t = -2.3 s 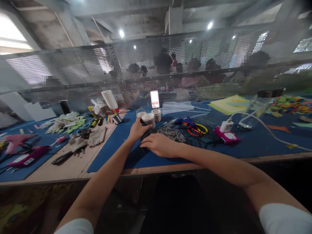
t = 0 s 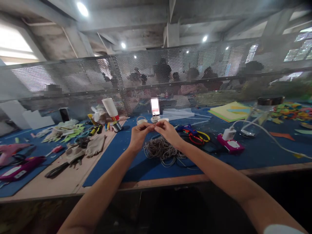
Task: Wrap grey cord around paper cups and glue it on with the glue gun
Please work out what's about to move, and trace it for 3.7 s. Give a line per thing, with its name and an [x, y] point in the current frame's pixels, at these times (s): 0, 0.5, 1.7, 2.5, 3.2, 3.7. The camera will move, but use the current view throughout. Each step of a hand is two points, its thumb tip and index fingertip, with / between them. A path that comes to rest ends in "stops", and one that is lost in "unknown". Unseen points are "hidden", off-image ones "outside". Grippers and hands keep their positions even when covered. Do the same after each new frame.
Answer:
left hand: [154, 126]/[153, 127] [145, 121]/[144, 123] [166, 139]/[164, 142] [136, 116]/[138, 119] [142, 120]/[145, 122] [152, 127]/[152, 131]
right hand: [154, 128]/[157, 126] [154, 125]/[157, 126] [158, 120]/[151, 122] [166, 134]/[159, 132] [153, 134]/[153, 135] [159, 124]/[160, 130]

